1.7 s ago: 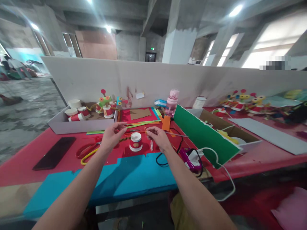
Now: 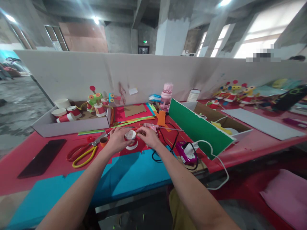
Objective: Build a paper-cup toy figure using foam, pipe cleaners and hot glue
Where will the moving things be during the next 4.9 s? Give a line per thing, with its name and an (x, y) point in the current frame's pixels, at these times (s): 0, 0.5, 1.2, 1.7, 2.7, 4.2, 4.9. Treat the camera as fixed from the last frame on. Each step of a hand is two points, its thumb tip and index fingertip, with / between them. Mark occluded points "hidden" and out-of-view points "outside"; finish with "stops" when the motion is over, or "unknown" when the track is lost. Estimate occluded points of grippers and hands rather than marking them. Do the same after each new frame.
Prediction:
left hand: (132, 140)/(133, 131) (132, 140)/(133, 131) (132, 140)/(134, 131) (130, 136)/(128, 122) (105, 120)/(108, 120) (134, 140)/(138, 134) (124, 137)/(124, 128)
right hand: (137, 134)/(136, 133) (137, 134)/(135, 133) (136, 134)/(135, 133) (140, 129)/(139, 126) (137, 133)/(138, 138) (131, 135)/(133, 134) (131, 131)/(128, 137)

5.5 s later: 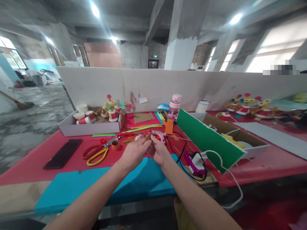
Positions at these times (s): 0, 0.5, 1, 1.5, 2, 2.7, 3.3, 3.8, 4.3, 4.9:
small green pipe cleaner coil: (148, 137) (145, 137) (141, 138) (132, 134) (129, 132) (130, 134) (127, 130) (123, 133) (129, 136) (129, 135)
pink hot glue gun: (159, 135) (159, 135) (159, 135) (158, 133) (157, 131) (155, 125) (148, 129) (165, 125) (161, 131) (157, 137)
left hand: (145, 147)/(150, 145) (140, 137)/(141, 135) (144, 141)/(142, 140) (137, 133)/(135, 134) (132, 131)/(130, 133) (132, 133)/(130, 133) (126, 130)/(125, 130) (127, 127)/(124, 131) (134, 131)/(130, 135) (133, 136)/(134, 137)
right hand: (148, 133)/(144, 136) (151, 131)/(150, 135) (144, 138)/(143, 139) (159, 135)/(162, 134) unknown

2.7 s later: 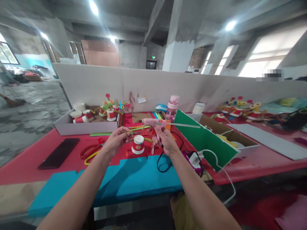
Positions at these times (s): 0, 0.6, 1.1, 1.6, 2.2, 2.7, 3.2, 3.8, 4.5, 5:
small green pipe cleaner coil: (130, 133) (127, 129) (123, 132) (129, 135) (128, 134) hidden hidden hidden hidden hidden
pink hot glue gun: (154, 124) (148, 128) (164, 125) (160, 131) (156, 136) stops
left hand: (132, 132)/(130, 132) (125, 129)/(125, 129) (127, 126)/(124, 130) (135, 130)/(129, 134) (133, 135)/(133, 136) (134, 139)/(135, 141) (134, 140)/(132, 142) (135, 137)/(136, 140) (134, 136)/(134, 139) (135, 139)/(134, 143)
right hand: (156, 126)/(153, 130) (149, 131)/(147, 137) (161, 126)/(159, 130) unknown

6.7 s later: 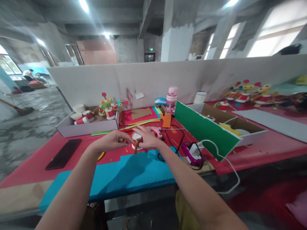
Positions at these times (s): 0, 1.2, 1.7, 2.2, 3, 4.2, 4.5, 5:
left hand: (130, 144)/(130, 146) (131, 138)/(133, 138) (130, 137)/(131, 141) (128, 139)/(130, 143) (127, 137)/(130, 140) (130, 138)/(133, 140) stops
right hand: (139, 143)/(132, 131) (138, 141)/(135, 133) (129, 144)/(133, 138) stops

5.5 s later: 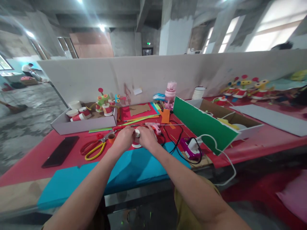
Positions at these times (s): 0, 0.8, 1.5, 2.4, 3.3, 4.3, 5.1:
left hand: (131, 134)/(134, 136) (136, 128)/(135, 132) (133, 132)/(135, 133) (132, 133)/(136, 134) (133, 132)/(135, 135) (128, 134)/(128, 132) (132, 140)/(130, 130)
right hand: (135, 137)/(137, 134) (136, 137)/(138, 133) (137, 137)/(138, 133) (135, 136)/(139, 133) (132, 136)/(138, 133) (135, 133)/(138, 130) (132, 135)/(129, 131)

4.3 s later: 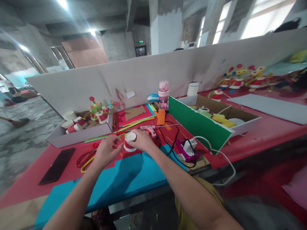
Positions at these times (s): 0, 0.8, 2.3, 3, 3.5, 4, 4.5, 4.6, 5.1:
red and white paper cup body: (130, 142) (126, 145) (122, 144) (123, 146) (123, 145) (124, 144) (125, 142) (127, 139) (123, 145)
striped pipe cleaner coil: hidden (122, 134) (127, 131) (128, 137) (130, 135) (131, 134) (133, 132) (135, 129) (130, 135)
left hand: (120, 144)/(121, 141) (126, 148)/(123, 138) (116, 144)/(118, 143) (115, 147)/(117, 147) (116, 146)/(117, 147) (116, 146)/(118, 147) (117, 146)/(118, 148) (117, 147)/(118, 148) (116, 146)/(119, 145)
right hand: (128, 142)/(131, 137) (124, 144)/(121, 140) (121, 150)/(124, 139) (122, 150)/(124, 138) (120, 149)/(124, 140) (122, 149)/(126, 140) (123, 146)/(129, 137) (124, 144)/(130, 135) (122, 148)/(125, 140)

